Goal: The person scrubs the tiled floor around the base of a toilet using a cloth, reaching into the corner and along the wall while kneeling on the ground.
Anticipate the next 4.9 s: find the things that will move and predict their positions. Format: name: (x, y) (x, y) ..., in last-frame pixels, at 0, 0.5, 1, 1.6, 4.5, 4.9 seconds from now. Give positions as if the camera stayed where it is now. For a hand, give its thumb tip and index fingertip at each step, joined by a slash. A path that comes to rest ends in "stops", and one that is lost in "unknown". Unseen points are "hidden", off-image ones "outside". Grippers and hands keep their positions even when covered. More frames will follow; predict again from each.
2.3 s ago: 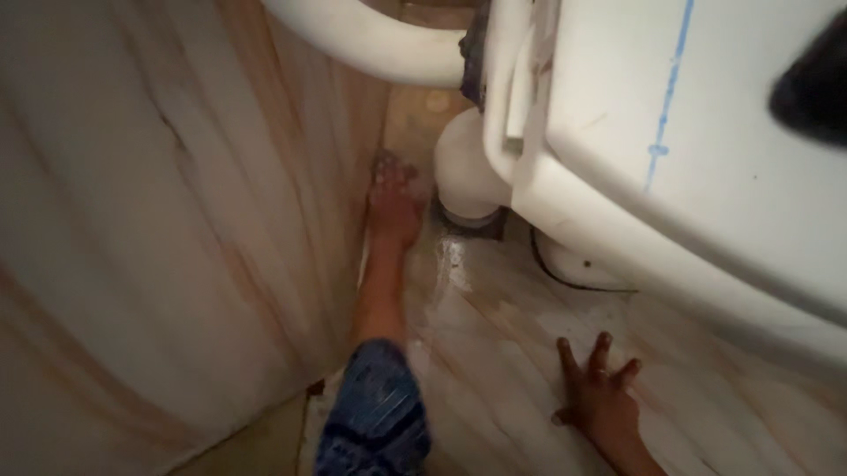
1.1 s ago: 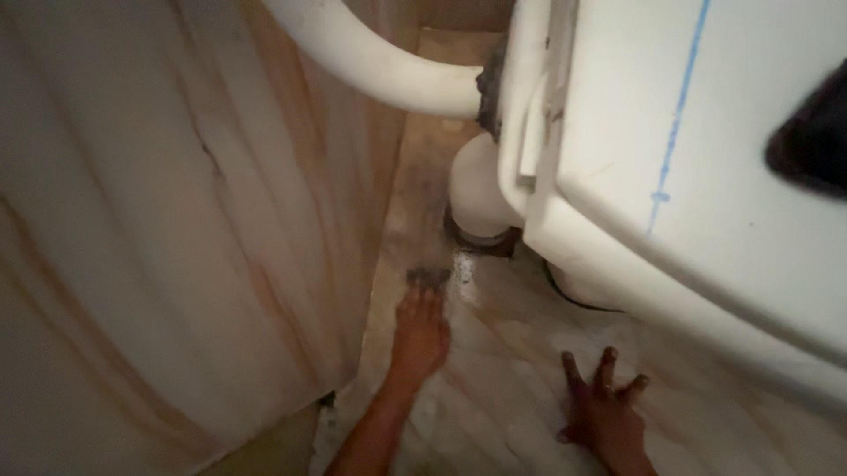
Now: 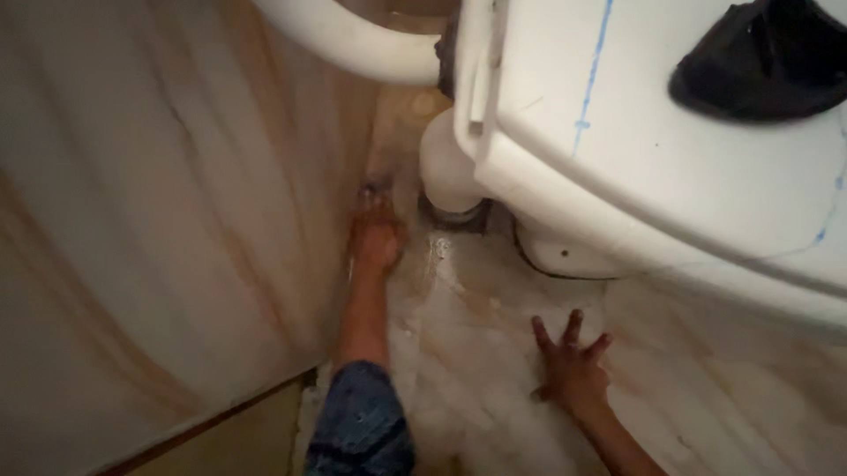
dark grey scrubbing cloth: (376, 189) (493, 291) (524, 352) (515, 357) stops
left hand: (396, 229)/(382, 200) (508, 336)/(507, 304) (510, 360)/(514, 351) (473, 463)/(428, 374) (488, 363)/(459, 327) (453, 383)/(390, 336)
right hand: (535, 405)/(536, 322) (534, 404)/(539, 321) outside/(548, 425) (544, 470)/(546, 411) outside (529, 375)/(535, 341)

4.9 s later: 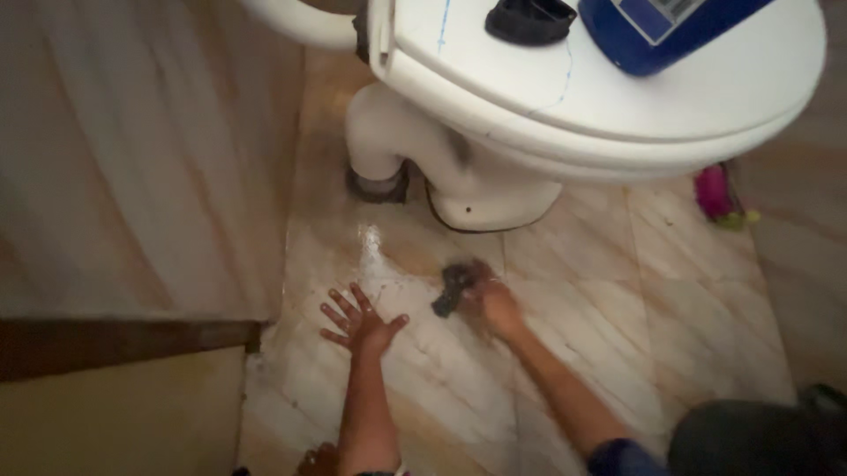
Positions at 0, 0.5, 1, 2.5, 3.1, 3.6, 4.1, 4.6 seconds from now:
dark grey scrubbing cloth: (457, 286) (616, 268) (504, 246) (625, 308) (541, 278) (416, 295) (454, 279) (434, 258)
left hand: (407, 318)/(350, 284) (410, 322)/(356, 286) (409, 322)/(357, 287) (412, 315)/(363, 282) (407, 310)/(363, 279) (392, 305)/(365, 276) (394, 336)/(361, 272) (392, 338)/(361, 268)
right hand: (467, 297)/(470, 271) (576, 269)/(595, 254) (485, 269)/(493, 238) (582, 313)/(613, 294) (510, 298)/(532, 270) (411, 330)/(417, 296) (431, 305)/(452, 272) (400, 290)/(421, 250)

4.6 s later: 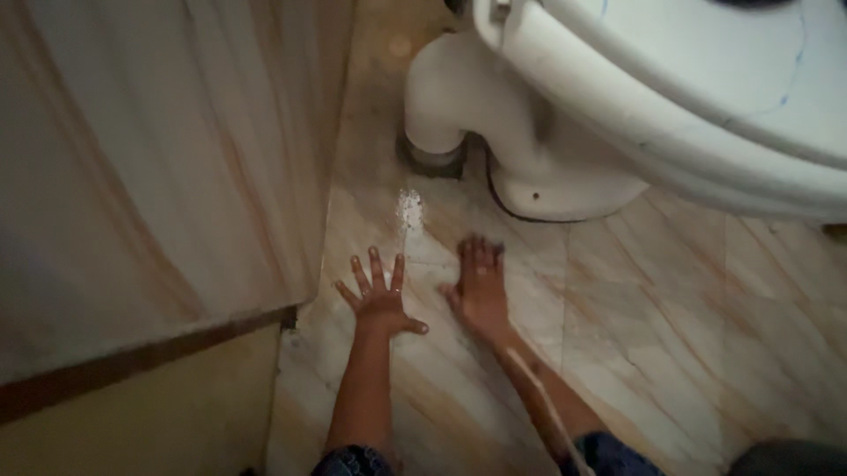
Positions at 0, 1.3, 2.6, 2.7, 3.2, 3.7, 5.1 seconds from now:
dark grey scrubbing cloth: (479, 250) (501, 254) (590, 225) (589, 226) (549, 232) (509, 237) (535, 244)
right hand: (438, 285)/(466, 242) (446, 273)/(484, 238) (520, 239)/(584, 216) (524, 237)/(586, 215) (619, 198)/(685, 169) (481, 293)/(511, 233) (510, 279)/(541, 235)

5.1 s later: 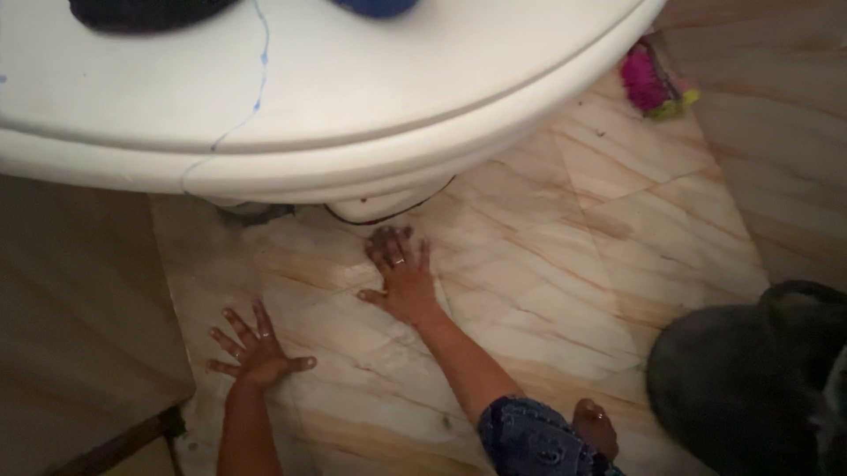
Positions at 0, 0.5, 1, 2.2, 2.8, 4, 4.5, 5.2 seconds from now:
dark grey scrubbing cloth: (386, 243) (500, 230) (551, 272) (294, 262) (316, 283) (332, 319) (238, 244) (244, 253)
left hand: (319, 362)/(252, 301) (315, 359)/(247, 298) (314, 356)/(249, 298) (311, 362)/(250, 313) (311, 361)/(250, 312) (391, 320)/(353, 294) (304, 250)/(261, 221) (302, 257)/(264, 235)
right hand: (376, 284)/(388, 232) (447, 260)/(489, 221) (504, 298)/(537, 266) (298, 301)/(296, 259) (317, 326)/(318, 278) (428, 316)/(452, 266) (433, 324)/(452, 267) (434, 327)/(454, 267)

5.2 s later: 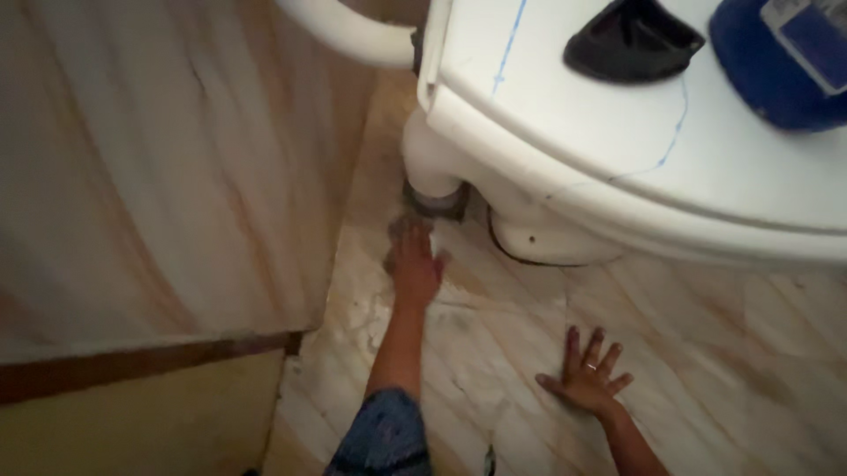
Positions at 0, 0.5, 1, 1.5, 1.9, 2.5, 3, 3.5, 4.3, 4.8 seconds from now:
dark grey scrubbing cloth: (402, 235) (382, 216) (373, 217) (387, 248) (478, 292) (445, 288) (356, 280) (396, 257) (369, 235) (405, 234)
left hand: (447, 260)/(425, 228) (429, 235)/(405, 205) (412, 240)/(394, 211) (439, 283)/(425, 245) (505, 336)/(488, 281) (489, 329)/(463, 277) (415, 295)/(379, 262) (438, 287)/(422, 251) (416, 246)/(394, 220) (450, 257)/(431, 221)

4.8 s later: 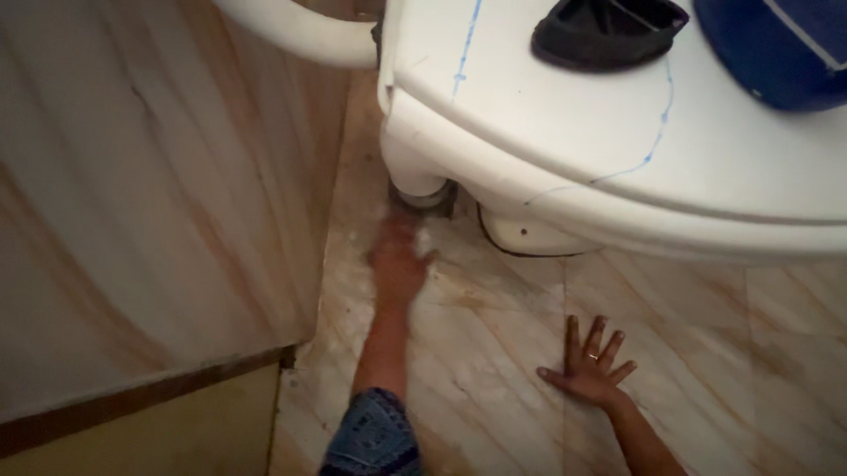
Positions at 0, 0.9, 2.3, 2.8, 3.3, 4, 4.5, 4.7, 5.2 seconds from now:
dark grey scrubbing cloth: (393, 235) (452, 254) (349, 232) (427, 255) (333, 303) (469, 282) (364, 238) (483, 267) (392, 247)
left hand: (442, 255)/(419, 220) (474, 284)/(470, 241) (380, 246)/(364, 216) (454, 272)/(443, 245) (385, 318)/(339, 286) (501, 325)/(480, 268) (431, 258)/(386, 221) (532, 304)/(497, 247) (449, 271)/(423, 241)

